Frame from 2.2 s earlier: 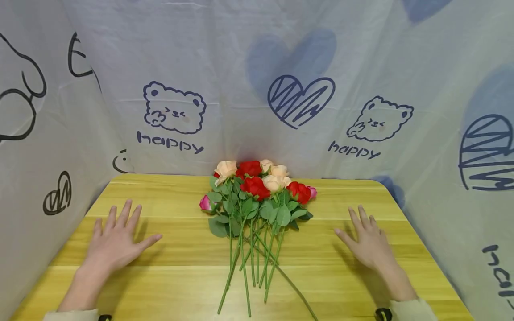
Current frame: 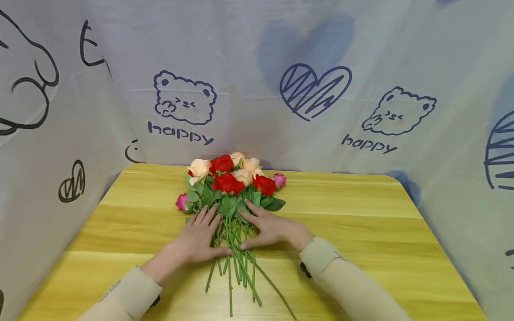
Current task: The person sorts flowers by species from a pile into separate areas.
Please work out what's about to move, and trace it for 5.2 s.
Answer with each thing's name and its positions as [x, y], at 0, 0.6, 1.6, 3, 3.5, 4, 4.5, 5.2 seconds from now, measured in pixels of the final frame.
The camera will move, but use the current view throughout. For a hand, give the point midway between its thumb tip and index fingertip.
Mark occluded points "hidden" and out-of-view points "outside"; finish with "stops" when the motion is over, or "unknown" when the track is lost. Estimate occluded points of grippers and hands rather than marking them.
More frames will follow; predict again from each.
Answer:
bunch of mixed roses: [230, 205] [176, 204] [145, 203] stops
red rose: [252, 210] [202, 208] [174, 208] [174, 220] [174, 220] [179, 224] [181, 218] [195, 189]
peach rose: [237, 203] [186, 202] [157, 201] [164, 200] stops
pink rosebud: [264, 204] [214, 203] [190, 201] [193, 203] stops
left hand: [227, 227] [170, 226] [138, 223] [164, 216] [171, 228] [179, 232] [182, 226] [198, 199]
right hand: [238, 223] [185, 223] [160, 218] [193, 212] [199, 232] [194, 243] [188, 242] [196, 233]

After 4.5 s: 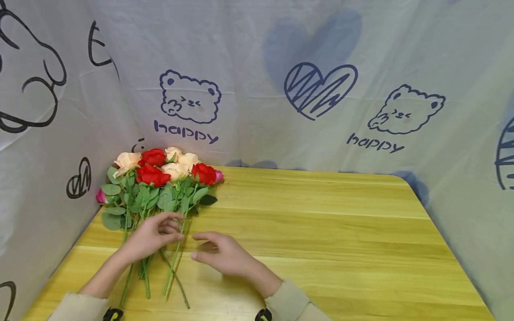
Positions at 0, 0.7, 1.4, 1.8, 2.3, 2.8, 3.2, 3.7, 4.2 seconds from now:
red rose: [186, 216] [200, 187] [214, 187] [250, 179] [308, 184] [373, 207] [402, 221] [413, 215] [412, 216]
left hand: [187, 224] [203, 198] [209, 194] [198, 201] [172, 210] [170, 220] [172, 224] stops
right hand: [193, 240] [201, 231] [215, 225] [247, 220] [300, 225] [365, 237] [399, 246] [415, 239] [412, 239]

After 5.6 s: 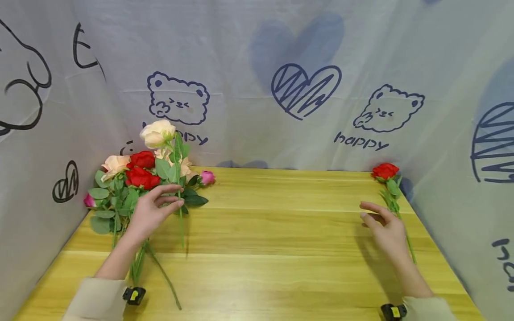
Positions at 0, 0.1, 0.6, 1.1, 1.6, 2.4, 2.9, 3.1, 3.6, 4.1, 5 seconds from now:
peach rose: [177, 177] [182, 171] [225, 162] [247, 167] [252, 172] [275, 163] [305, 170] [314, 180] [321, 198] [324, 202] [324, 202]
pink rosebud: [185, 202] [185, 202] [185, 202] [185, 202] [185, 202] [185, 202] [185, 202] [185, 202] [185, 202] [185, 202] [173, 197]
left hand: [185, 193] [192, 188] [232, 178] [252, 183] [257, 187] [253, 186] [214, 186] [196, 187] [169, 200] [163, 209] [161, 210]
right hand: [354, 205] [346, 203] [297, 198] [260, 211] [259, 215] [274, 208] [298, 214] [308, 219] [317, 227] [323, 233] [323, 233]

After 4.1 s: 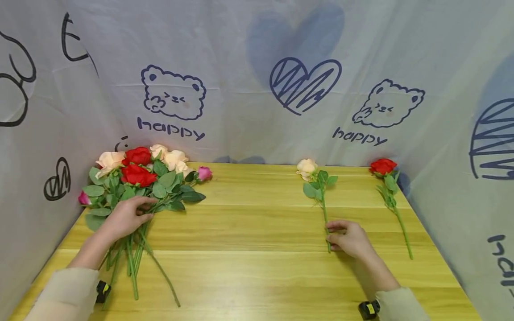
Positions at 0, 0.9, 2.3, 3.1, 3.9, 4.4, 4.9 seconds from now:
pink rosebud: [172, 203] [170, 203] [178, 177] [231, 176] [247, 181] [245, 177] [239, 186]
left hand: [160, 206] [158, 208] [176, 187] [231, 188] [247, 193] [239, 191] [195, 191]
right hand: [321, 229] [321, 229] [306, 205] [253, 215] [247, 219] [245, 215] [242, 221]

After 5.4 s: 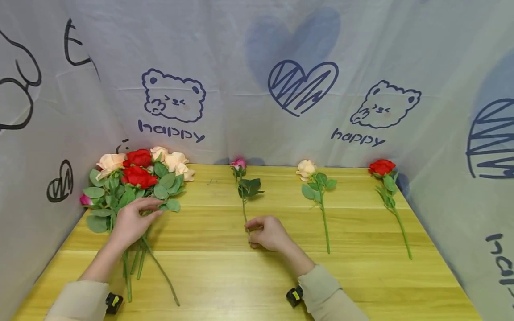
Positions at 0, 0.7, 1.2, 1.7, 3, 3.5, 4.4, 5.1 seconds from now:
large peach rose: [160, 195] [160, 195] [160, 199] [164, 200] [162, 175] [199, 174] [240, 180] [260, 171]
left hand: [167, 204] [158, 217] [162, 218] [165, 217] [168, 191] [207, 187] [243, 193] [233, 189]
right hand: [246, 229] [247, 230] [246, 231] [247, 230] [255, 208] [245, 209] [245, 221] [263, 218]

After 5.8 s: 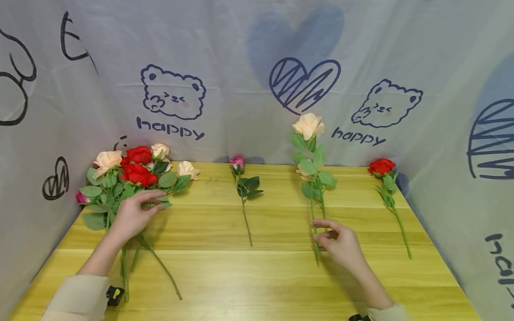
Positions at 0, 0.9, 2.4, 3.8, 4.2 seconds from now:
large peach rose: [311, 184] [321, 197] [320, 201] stops
small peach rose: [161, 201] [161, 201] [164, 204] [220, 175] [241, 181]
left hand: [168, 198] [156, 205] [161, 205] [220, 173] [241, 181]
right hand: [309, 225] [325, 233] [322, 235] [288, 208] [259, 218]

